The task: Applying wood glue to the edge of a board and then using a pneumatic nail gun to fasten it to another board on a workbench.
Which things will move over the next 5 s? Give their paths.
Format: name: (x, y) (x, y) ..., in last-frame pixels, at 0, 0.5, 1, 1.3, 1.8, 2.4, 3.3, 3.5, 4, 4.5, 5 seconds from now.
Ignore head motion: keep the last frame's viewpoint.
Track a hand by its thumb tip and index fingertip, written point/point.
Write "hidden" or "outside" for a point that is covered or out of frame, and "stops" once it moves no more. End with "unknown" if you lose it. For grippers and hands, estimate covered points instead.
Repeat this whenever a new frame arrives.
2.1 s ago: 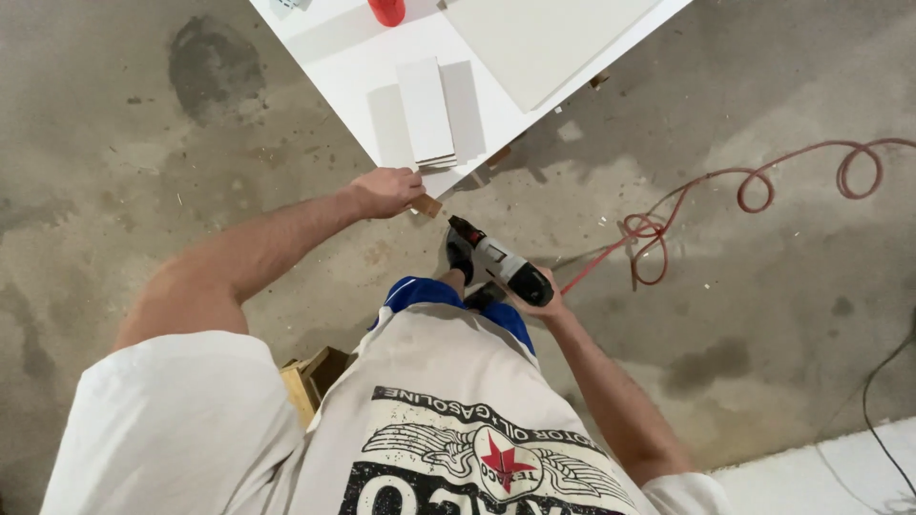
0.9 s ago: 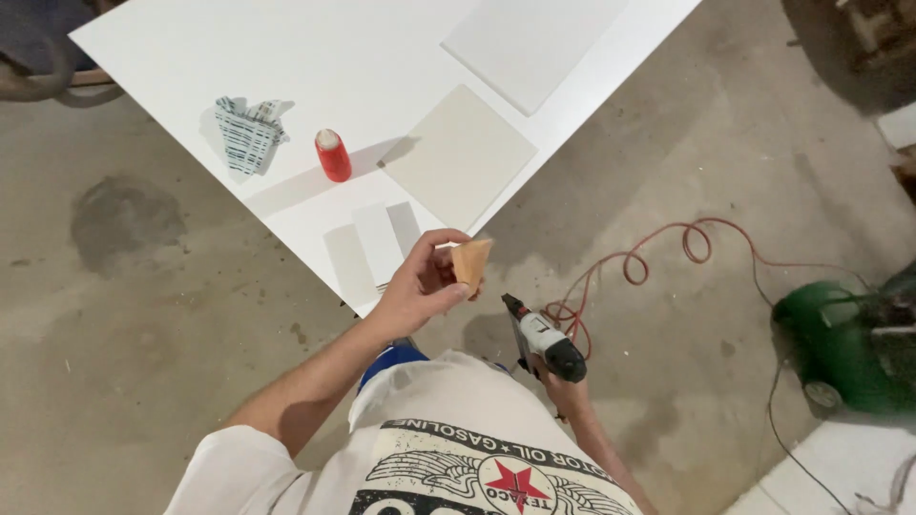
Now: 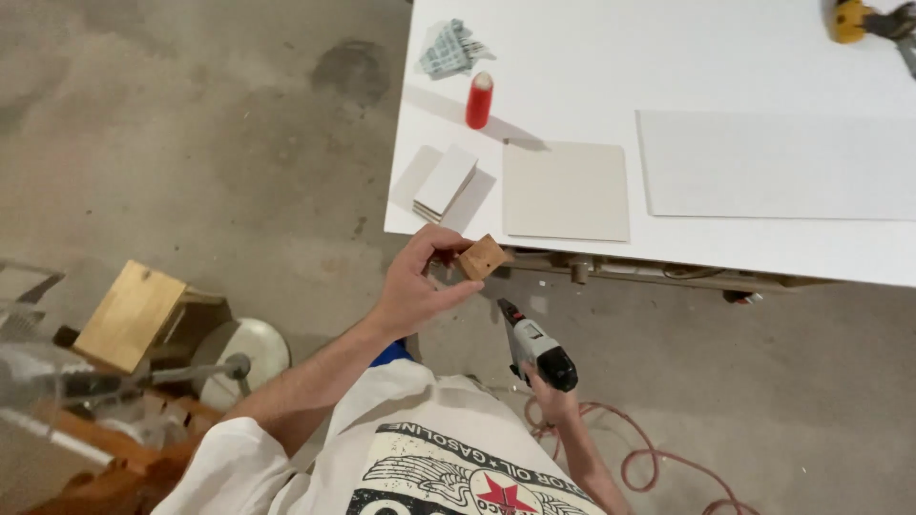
small wooden block: (482, 259) (367, 324) (149, 470) outside hidden hidden hidden hidden hidden hidden hidden
pneumatic nail gun: (537, 348) (484, 356) (446, 349) (407, 381) (412, 406) (589, 423) outside outside outside outside outside
left hand: (477, 281)/(468, 246) (370, 354)/(348, 329) (152, 488)/(139, 479) outside (203, 493)/outside (408, 384)/(384, 395) (707, 256)/(686, 254) (722, 245)/(695, 243) (806, 232)/(778, 232) (817, 229)/(789, 230) (742, 237)/(728, 233)
right hand: (524, 366)/(535, 342) (472, 380)/(487, 357) (453, 390)/(432, 376) (394, 419)/(411, 418) (395, 438)/(407, 412) (582, 466)/(610, 432) outside outside outside outside outside

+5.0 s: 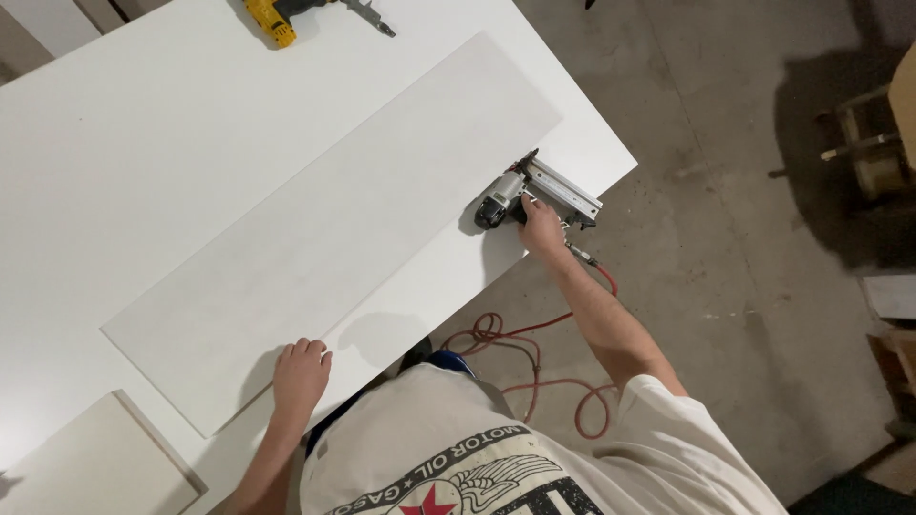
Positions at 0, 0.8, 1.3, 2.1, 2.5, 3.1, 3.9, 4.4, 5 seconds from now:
small off-white square board: (103, 461) (103, 461) (103, 461) (103, 461) (91, 492) outside outside outside outside
left hand: (330, 355)/(321, 354) (333, 328)/(323, 333) (387, 336)/(378, 301) outside outside outside outside outside outside
right hand: (521, 229)/(526, 197) (514, 218)/(521, 185) (367, 264)/(338, 292) (194, 467)/(184, 451) (132, 475)/(161, 436) outside/(67, 493) (45, 471)/(53, 451) (12, 493)/(29, 467) (46, 512)/(77, 488)

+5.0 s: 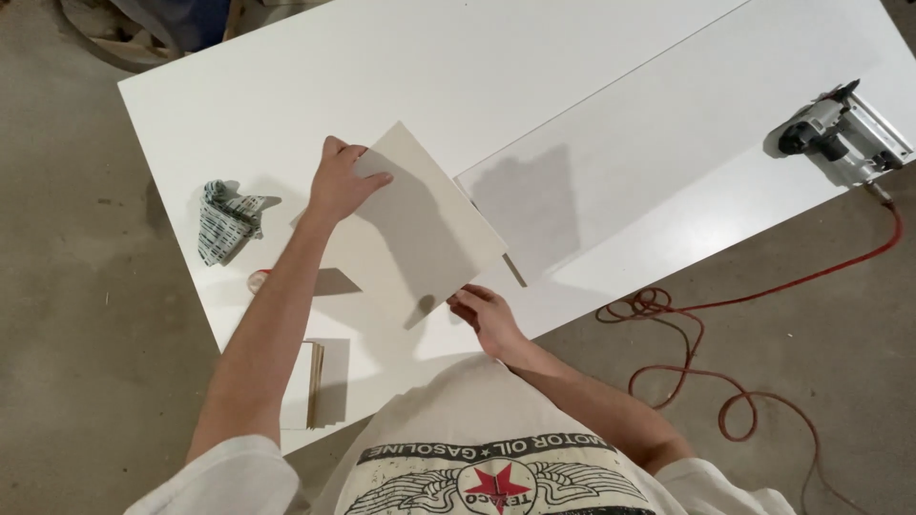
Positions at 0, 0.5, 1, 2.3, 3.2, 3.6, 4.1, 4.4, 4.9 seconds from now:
long white board: (673, 126) (673, 126) (673, 126) (626, 148) (630, 141) (633, 131) (674, 161) (686, 179) (722, 172)
left hand: (389, 177)/(368, 158) (391, 187)/(373, 168) (390, 186)/(373, 165) (508, 167)/(486, 163) (505, 164)/(477, 157) (516, 163)/(492, 156) (592, 228)/(572, 223) (606, 249)/(585, 245) (609, 283)/(591, 271)
right hand: (457, 293)/(460, 288) (425, 284)/(424, 293) (423, 281)/(421, 289) (571, 252)/(571, 262) (569, 250)/(564, 259) (567, 258)/(563, 271) (570, 262)/(555, 270) (597, 293)/(591, 293) (671, 281)/(667, 268)

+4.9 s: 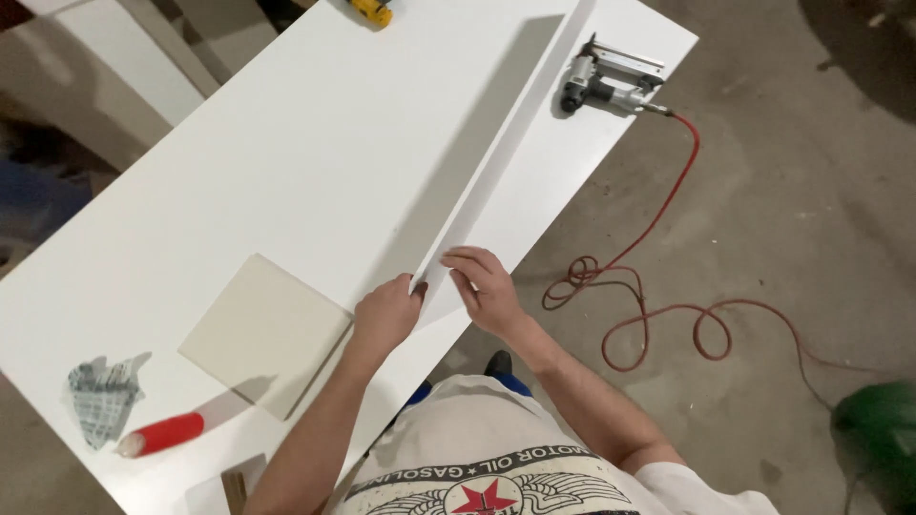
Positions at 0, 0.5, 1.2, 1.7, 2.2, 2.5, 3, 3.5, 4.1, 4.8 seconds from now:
small off-white square board: (266, 336) (266, 336) (266, 336) (266, 336) (276, 331) (312, 361) (328, 373) (266, 333) (294, 297) (320, 290)
long white board: (498, 154) (471, 154) (432, 185) (442, 181) (444, 183) (444, 207) (438, 207) (441, 222) (429, 243) (429, 242)
left hand: (418, 294)/(410, 288) (356, 345)/(358, 358) (290, 296)/(285, 289) (278, 314)/(258, 304) (264, 322)/(218, 296) (290, 353)/(247, 329) (297, 351)/(258, 347) (236, 325)/(197, 321) (309, 306)/(268, 295) (337, 296)/(306, 285)
right hand: (452, 270)/(441, 261) (403, 267)/(397, 258) (402, 267)/(397, 260) (413, 261)/(400, 262) (422, 266)/(403, 264) (423, 267)/(405, 265) (419, 268)/(402, 265) (419, 268)/(405, 266) (394, 294)/(401, 260) (393, 293)/(399, 260)

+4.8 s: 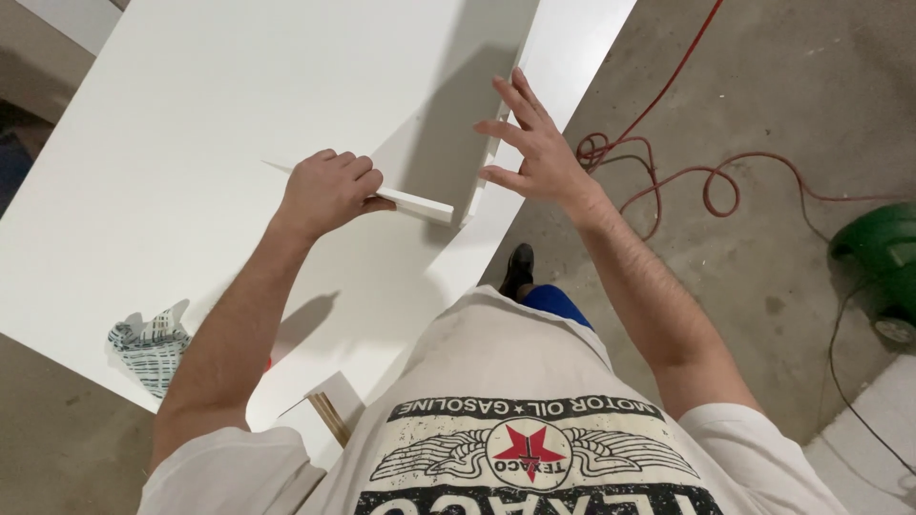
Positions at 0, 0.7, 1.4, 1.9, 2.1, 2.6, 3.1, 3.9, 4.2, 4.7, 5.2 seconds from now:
long white board: (507, 103) (506, 94) (509, 92) (509, 94) (509, 93) (510, 90) (513, 86) (512, 83) (514, 79) (511, 81) (513, 90)
left hand: (397, 194)/(362, 187) (414, 205)/(388, 185) (460, 210)/(434, 214) (463, 208)/(439, 212) (467, 211)/(443, 211) (466, 209)/(443, 210) (465, 213)/(448, 211) (464, 210)/(447, 210) (461, 221)/(453, 208) (458, 223)/(481, 206) (459, 228)/(456, 217)
right hand: (478, 171)/(473, 132) (477, 174)/(473, 134) (479, 174)/(474, 135) (478, 174)/(474, 137) (478, 174)/(475, 137) (477, 174)/(473, 136) (478, 173)/(474, 135) (475, 175)/(472, 136) (475, 180)/(467, 127) (501, 164)/(521, 105) (472, 252)/(490, 220)

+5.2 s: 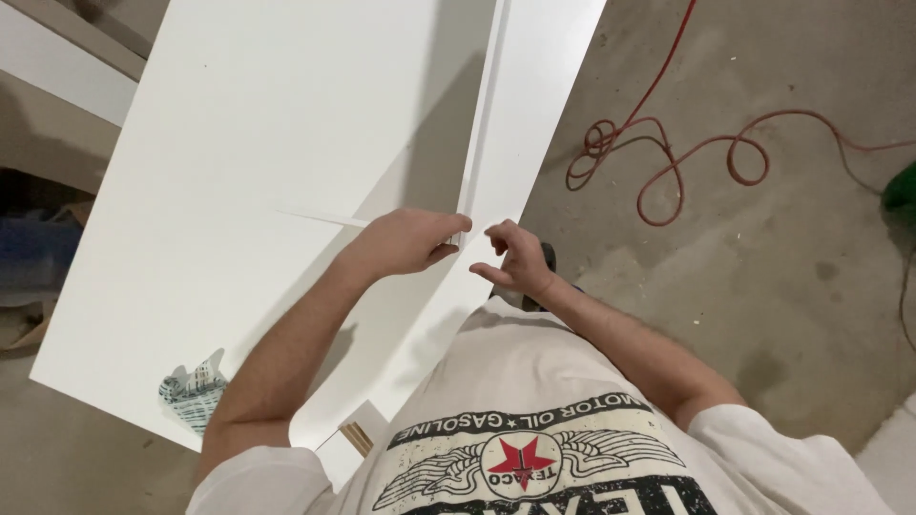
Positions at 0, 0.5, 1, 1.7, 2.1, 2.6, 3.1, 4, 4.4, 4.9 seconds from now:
long white board: (484, 107) (479, 114) (481, 97) (501, 20) (500, 34) (488, 57) (469, 58) (481, 53) (479, 78) (477, 91)
green and white patterned rag: (192, 393) (192, 393) (192, 393) (192, 393) (192, 393) (192, 393) (192, 387) (64, 420) (379, 307) (453, 292)
left hand: (451, 249)/(446, 239) (452, 250)/(446, 240) (453, 244)/(457, 235) (401, 265)/(397, 265) (457, 342)/(473, 367) (379, 392)/(393, 415) (215, 402)/(205, 404) (126, 419)/(121, 406) (421, 346)/(423, 339) (482, 301)/(461, 279)
right hand: (473, 268)/(488, 233) (469, 259)/(452, 243) (466, 243)/(452, 200) (438, 243)/(444, 218) (439, 231)/(442, 218) (443, 222)/(447, 216) (439, 220)/(458, 211) (442, 218)/(453, 212) stops

